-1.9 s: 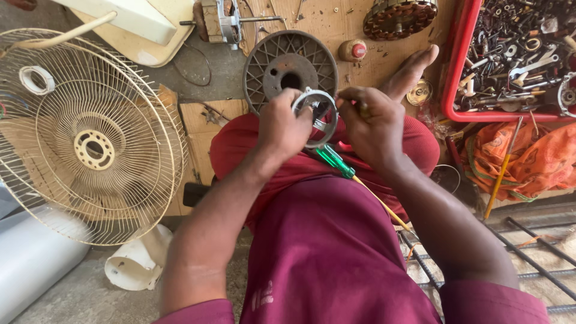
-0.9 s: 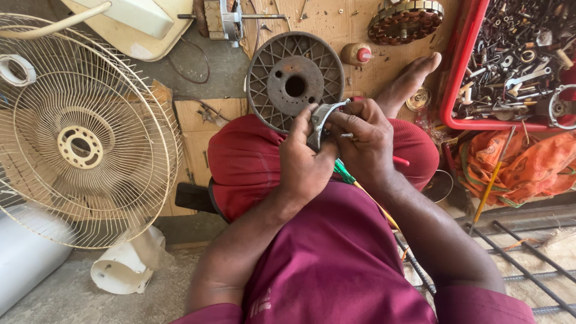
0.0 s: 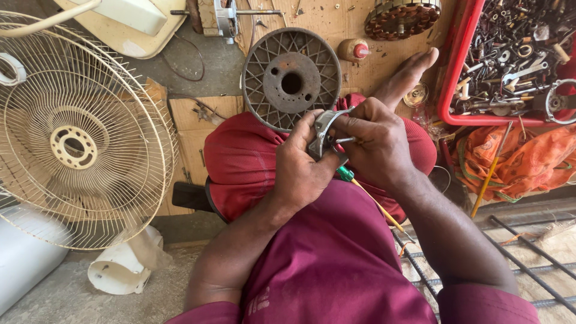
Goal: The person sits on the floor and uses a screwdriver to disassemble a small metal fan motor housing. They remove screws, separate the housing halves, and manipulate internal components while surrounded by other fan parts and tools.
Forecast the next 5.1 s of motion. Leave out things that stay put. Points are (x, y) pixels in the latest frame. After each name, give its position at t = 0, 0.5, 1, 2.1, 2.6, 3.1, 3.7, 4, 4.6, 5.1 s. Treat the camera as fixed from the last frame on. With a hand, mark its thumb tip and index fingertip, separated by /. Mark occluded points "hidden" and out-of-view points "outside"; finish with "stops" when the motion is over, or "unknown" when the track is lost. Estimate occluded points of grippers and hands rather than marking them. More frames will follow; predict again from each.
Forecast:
round silver motor housing: (329, 133) (334, 137) (339, 150) (343, 150) (337, 153) (342, 165) (335, 150) (315, 135) stops
small yellow screwdriver: (349, 140) (356, 136) (379, 123) (382, 128) (376, 127) (380, 143) (381, 134) (353, 132) (337, 129) (333, 125)
left hand: (344, 150)/(331, 110) (349, 155)/(337, 116) (332, 158)/(341, 123) (332, 149)/(340, 117) (331, 148)/(335, 125) (339, 165)/(344, 142) (327, 145)/(330, 125) (309, 118)/(312, 117) (311, 119)/(312, 120) (310, 115)/(309, 116)
right hand: (343, 137)/(330, 121) (345, 140)/(337, 122) (346, 148)/(351, 119) (345, 145)/(357, 130) (343, 148)/(355, 131) (350, 166)/(360, 146) (359, 152)/(369, 124) (366, 150)/(364, 129) (349, 136)/(344, 123) (340, 128)/(342, 128)

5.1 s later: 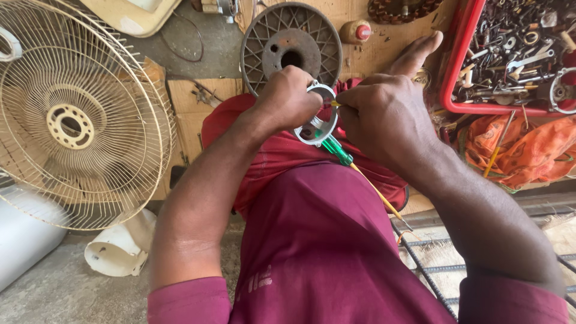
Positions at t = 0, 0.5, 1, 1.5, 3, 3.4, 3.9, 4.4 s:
round silver motor housing: (314, 114) (300, 82) (302, 84) (332, 119) (344, 116) stops
small yellow screwdriver: (335, 103) (323, 73) (363, 64) (372, 152) (378, 137) (394, 128) (398, 123) (399, 114)
left hand: (311, 96)/(311, 98) (301, 64)/(300, 59) (304, 72)/(304, 62) (323, 116)/(323, 89) (339, 124)/(341, 85) (332, 122)/(340, 88) (337, 123)/(345, 89) (337, 116)/(344, 87)
right hand: (342, 107)/(344, 106) (329, 72)/(328, 69) (378, 85)/(376, 60) (347, 136)/(348, 120) (354, 118)/(355, 105) (361, 113)/(387, 112) (359, 116)/(385, 110) (360, 115)/(379, 109)

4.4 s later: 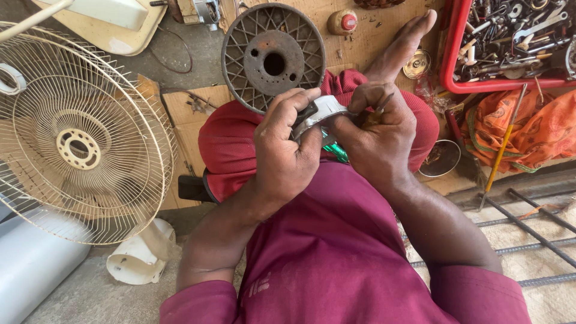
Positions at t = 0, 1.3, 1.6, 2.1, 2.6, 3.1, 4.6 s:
round silver motor housing: (322, 117) (319, 114) (320, 105) (318, 102) (318, 104) (324, 114) (322, 122)
small yellow screwdriver: (379, 112) (362, 112) (344, 118) (346, 113) (352, 124) (368, 119) (367, 128)
left hand: (312, 121)/(312, 92) (309, 116)/(312, 88) (314, 108)/(308, 82) (316, 105)/(308, 78) (314, 110)/(307, 81) (316, 116)/(314, 90) (317, 122)/(315, 99)
right hand: (340, 117)/(357, 108) (334, 111)/(348, 102) (328, 104)/(330, 91) (329, 108)/(325, 95) (329, 107)/(330, 97) (335, 113)/(349, 94) (337, 123)/(348, 117)

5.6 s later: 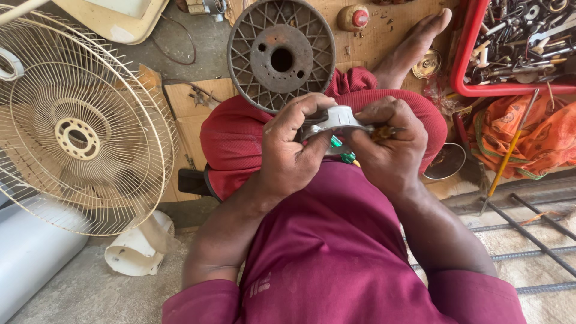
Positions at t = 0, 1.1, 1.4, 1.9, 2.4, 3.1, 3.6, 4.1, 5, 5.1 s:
round silver motor housing: (337, 126) (318, 126) (297, 89) (294, 79) (292, 76) (291, 74) (288, 71) (292, 71) stops
small yellow screwdriver: (383, 132) (372, 122) (371, 97) (330, 81) (325, 72) (317, 56) (320, 59) (324, 62) (321, 63) (318, 64)
left hand: (335, 124)/(329, 102) (317, 111)/(321, 92) (292, 76)/(298, 61) (291, 63)/(300, 46) (292, 60)/(304, 42) (287, 45)/(296, 51) (288, 39)/(293, 46) (286, 42)/(291, 49) (291, 44)/(297, 48) (290, 44)/(297, 50)
right hand: (348, 126)/(366, 121) (339, 136)/(338, 109) (358, 109)/(362, 74) (337, 88)/(334, 78) (334, 82)/(330, 71) (322, 58)/(336, 59) (324, 65)/(328, 64) (330, 69)/(326, 56) stops

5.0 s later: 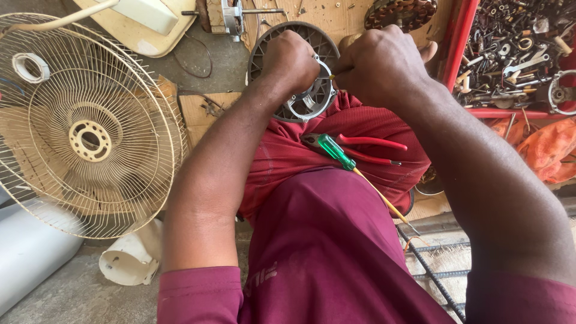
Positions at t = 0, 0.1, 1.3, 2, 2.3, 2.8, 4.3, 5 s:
round silver motor housing: (308, 88) (307, 87) (315, 102) (327, 103) (326, 100) (337, 104) (339, 113) (336, 128)
small yellow screwdriver: (335, 76) (332, 76) (326, 83) (345, 95) (402, 90) (373, 134) (380, 99) (371, 108)
left hand: (306, 62)/(311, 66) (305, 62)/(311, 67) (311, 88)/(319, 77) (321, 93)/(326, 78) (318, 88)/(324, 72) (325, 90)/(327, 72) (330, 97)/(331, 79) (339, 125)/(331, 103)
right hand: (341, 81)/(334, 70) (339, 79)/(335, 70) (324, 92)/(325, 84) (346, 90)/(350, 75) (384, 80)/(383, 79) (375, 99)/(366, 89) (347, 101)/(346, 102) (341, 115)/(343, 115)

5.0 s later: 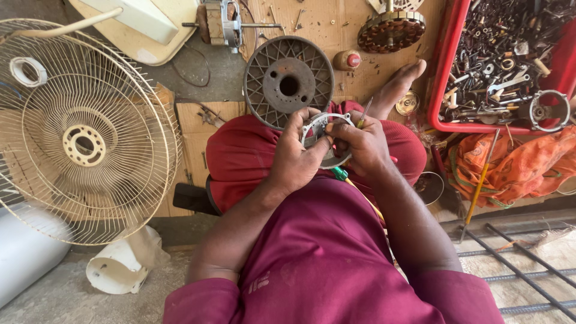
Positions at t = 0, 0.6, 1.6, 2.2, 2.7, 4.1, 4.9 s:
round silver motor housing: (327, 140) (330, 142) (340, 142) (341, 142) (344, 142) (359, 142) (362, 141)
small yellow screwdriver: (361, 121) (410, 135) (403, 141) (408, 138) (412, 136) (398, 145) (411, 135)
left hand: (330, 137)/(323, 115) (329, 147)/(319, 111) (339, 162)/(327, 111) (341, 170)/(332, 110) (344, 172)/(333, 109) (371, 185)/(348, 111) (375, 183)/(352, 109)
right hand: (332, 127)/(334, 127) (391, 121)/(394, 113) (376, 137)/(370, 126) (378, 133)/(376, 125) (382, 133)/(383, 120) (368, 141)/(361, 131) (376, 139)/(371, 131)

